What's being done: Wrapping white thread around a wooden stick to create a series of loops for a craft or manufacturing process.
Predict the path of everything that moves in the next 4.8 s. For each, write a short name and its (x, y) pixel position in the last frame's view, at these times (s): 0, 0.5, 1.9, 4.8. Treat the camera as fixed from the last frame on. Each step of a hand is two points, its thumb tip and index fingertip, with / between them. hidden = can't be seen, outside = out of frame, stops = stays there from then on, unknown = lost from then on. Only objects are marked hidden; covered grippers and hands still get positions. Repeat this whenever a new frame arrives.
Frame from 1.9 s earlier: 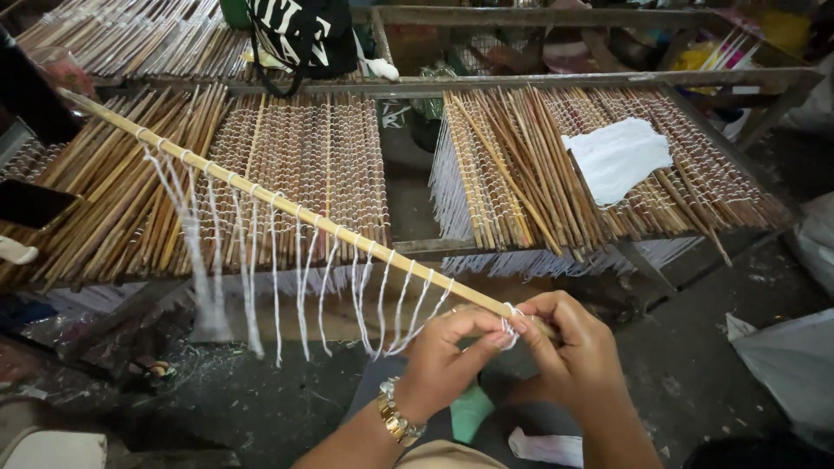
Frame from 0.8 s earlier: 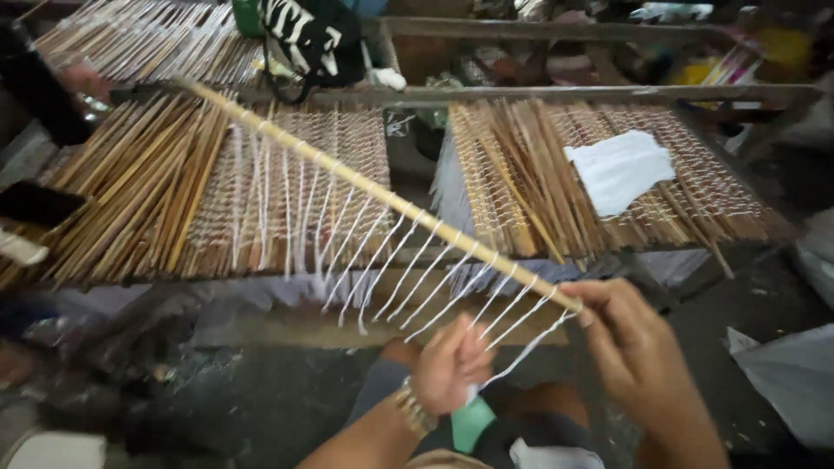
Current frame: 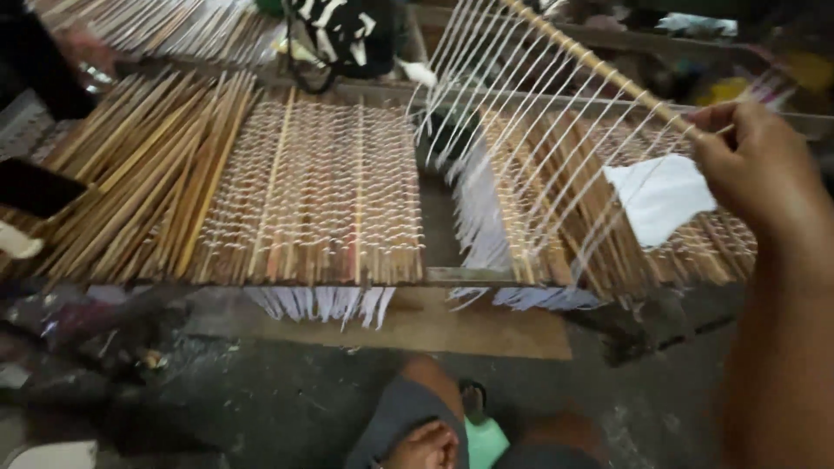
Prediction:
wooden stick with white thread loops: (593, 63) (560, 87) (422, 174) (427, 242)
left hand: (449, 427)/(454, 438) (450, 424)/(456, 433) (452, 431)/(454, 437) outside
right hand: (699, 138)/(697, 130) (596, 165)/(591, 149) (443, 258)/(443, 246) outside

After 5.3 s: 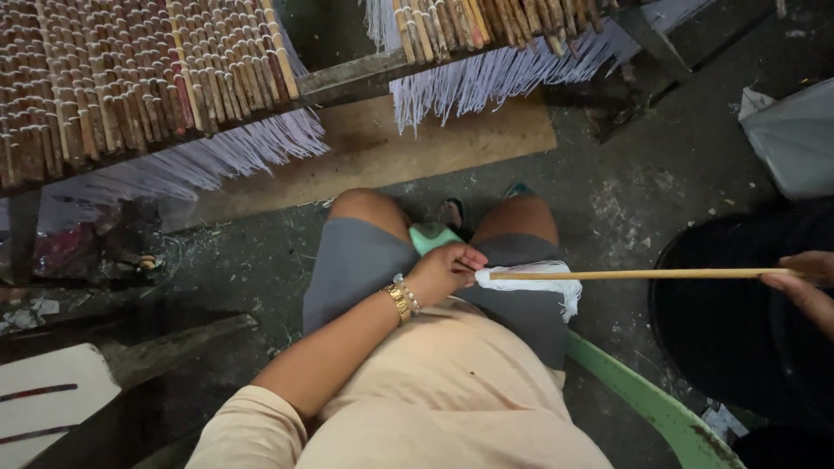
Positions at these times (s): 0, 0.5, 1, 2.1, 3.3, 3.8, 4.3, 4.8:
light wooden stick: (665, 274) (659, 244) (496, 209) (435, 191) (430, 182) (403, 186) (425, 197) (390, 184)
bundle of white threads: (532, 279) (520, 250) (385, 217) (425, 253) (429, 245) (422, 243) (411, 250) (406, 239)
left hand: (475, 277)/(484, 264) (457, 217)/(451, 194) (464, 216)/(466, 194) (356, 199)/(403, 207) (329, 204)/(367, 202) (412, 223)/(436, 213) (336, 201)/(357, 197) (315, 177)/(324, 208)
right hand: (765, 279)/(780, 257) (768, 272)/(774, 264) (559, 231)/(559, 215) (479, 210)/(481, 202) (461, 203)/(480, 206) (456, 206)/(459, 203) (451, 213)/(448, 189) (432, 206)/(425, 197)

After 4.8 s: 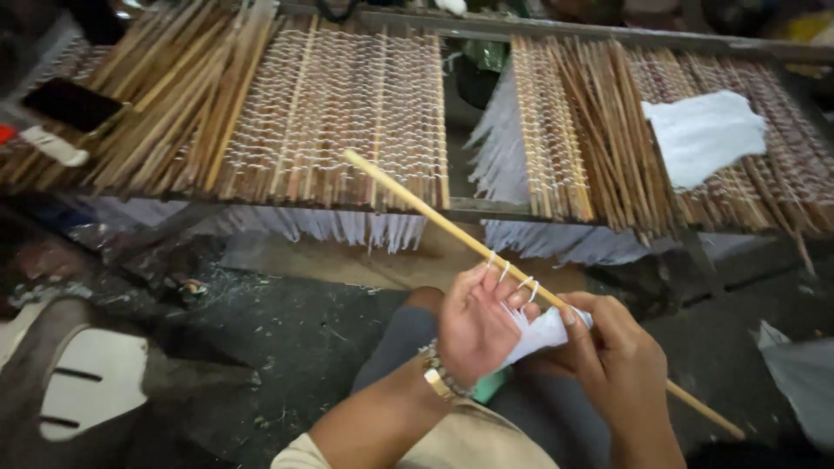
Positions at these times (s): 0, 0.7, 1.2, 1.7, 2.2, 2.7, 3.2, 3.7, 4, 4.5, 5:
light wooden stick: (537, 289) (573, 287) (555, 284) (535, 281) (492, 265) (490, 255) (486, 252) (488, 254) (484, 254) (504, 261) (500, 255)
bundle of white threads: (537, 334) (555, 340) (548, 339) (540, 338) (546, 338) (546, 332) (552, 341) (547, 332) (545, 345) (538, 332) (540, 335)
left hand: (484, 266)/(486, 289) (423, 237)/(432, 250) (408, 279)/(421, 293) (512, 267)/(531, 263) (536, 306)/(548, 316) (540, 304)/(552, 311) (549, 312)/(547, 312) (534, 298)/(551, 309) (548, 315)/(552, 299) (484, 267)/(499, 270) (469, 247)/(468, 274)
right hand: (571, 314)/(560, 307) (610, 310)/(613, 301) unknown

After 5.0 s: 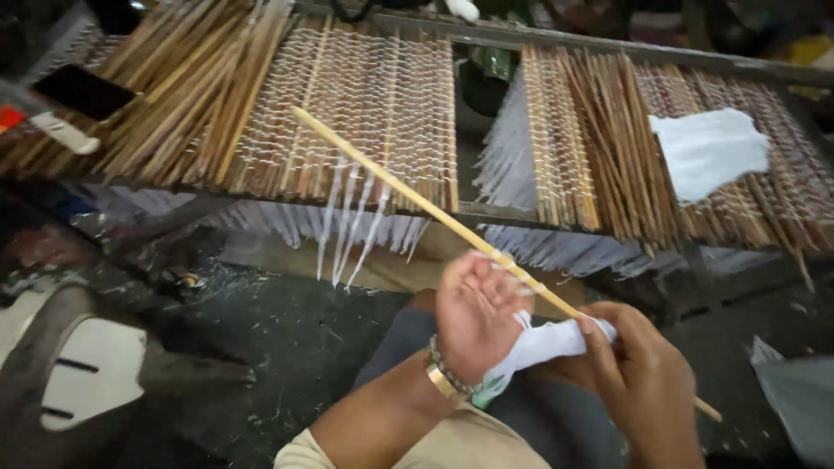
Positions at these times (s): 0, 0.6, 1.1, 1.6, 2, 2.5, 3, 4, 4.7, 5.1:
light wooden stick: (506, 262) (532, 260) (550, 231) (422, 217) (417, 213) (408, 200) (406, 194) (403, 193) (421, 209) (422, 215)
bundle of white threads: (543, 344) (577, 341) (600, 346) (547, 353) (547, 356) (558, 352) (566, 349) (559, 355) (553, 362) (545, 354)
left hand: (476, 253)/(474, 280) (432, 231)/(437, 255) (439, 316)/(440, 325) (544, 307)/(557, 299) (532, 313)/(536, 317) (554, 333)/(548, 339) (560, 330)/(567, 331) (559, 331)/(562, 333) (532, 310)/(538, 307) (512, 296)/(512, 288)
right hand: (589, 326)/(585, 320) (634, 319)/(637, 311) (672, 311)/(673, 301) (617, 337)/(605, 323) (597, 339)/(593, 334) (583, 336)/(582, 333) (581, 333)/(587, 335) (604, 333)/(590, 330) (591, 333)/(606, 342) (597, 332)/(612, 343)

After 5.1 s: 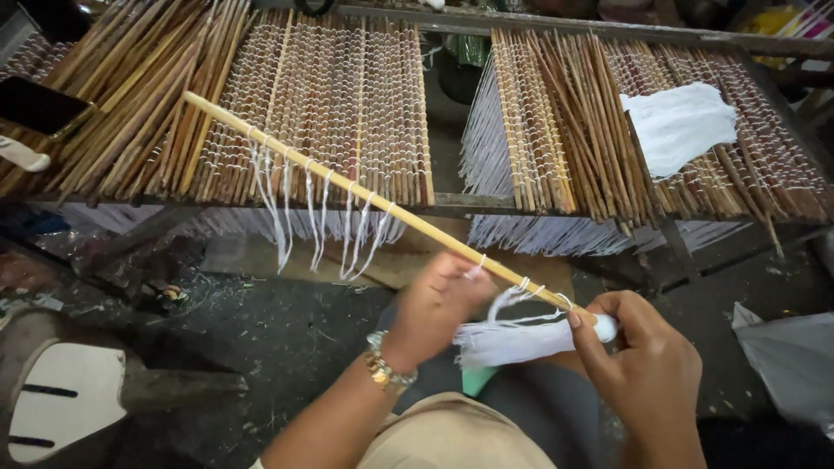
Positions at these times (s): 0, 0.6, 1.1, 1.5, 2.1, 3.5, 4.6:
light wooden stick: (396, 211) (386, 205) (437, 218) (502, 167) (381, 208) (353, 190) (373, 186)
bundle of white threads: (528, 341) (528, 351) (533, 350) (598, 335) (548, 352) (574, 346) (568, 352)
left hand: (490, 287)/(490, 279) (461, 259)/(464, 289) (430, 238)/(433, 265) (425, 318)/(424, 330) (529, 295)/(543, 285) (551, 332)/(550, 327) (471, 259)/(476, 286)
right hand: (577, 316)/(592, 325) (571, 315)/(584, 320) (602, 304)/(615, 308) (680, 279)/(699, 283) (619, 321)/(594, 315) (588, 319)/(568, 314) (574, 318)/(559, 289)

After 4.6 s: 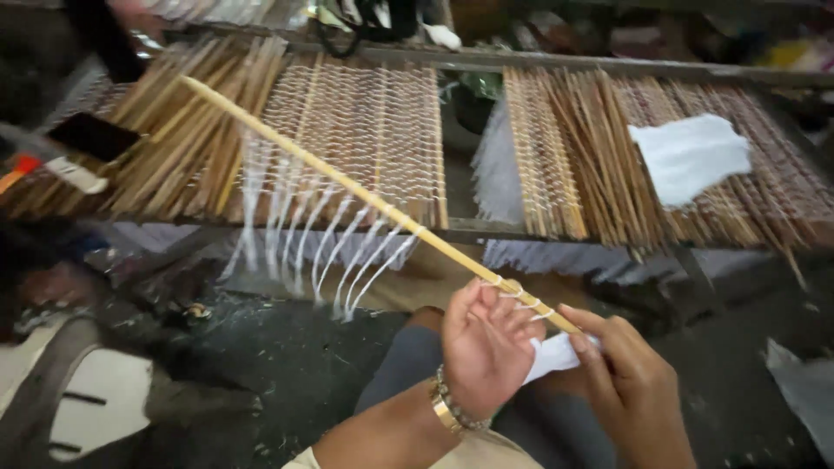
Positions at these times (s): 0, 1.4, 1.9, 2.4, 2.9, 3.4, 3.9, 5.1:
light wooden stick: (388, 210) (395, 215) (380, 206) (366, 183) (362, 189) (317, 222) (327, 245) (339, 194)
bundle of white threads: (554, 354) (596, 350) (592, 348) (593, 354) (593, 358) (548, 384) (591, 430) (591, 430)
left hand: (479, 281)/(484, 307) (568, 338)/(574, 341) (558, 342)/(561, 347) (544, 325)/(555, 322) (538, 316)/(547, 327) (477, 298)/(492, 295) (471, 313)/(486, 309) (564, 346)/(566, 338)
right hand: (581, 341)/(566, 312) (601, 347)/(591, 326) (592, 343)/(592, 332) (602, 339)/(585, 319) (601, 342)/(581, 319) (618, 386)/(603, 386) (645, 399)/(650, 411) (583, 338)/(597, 335)

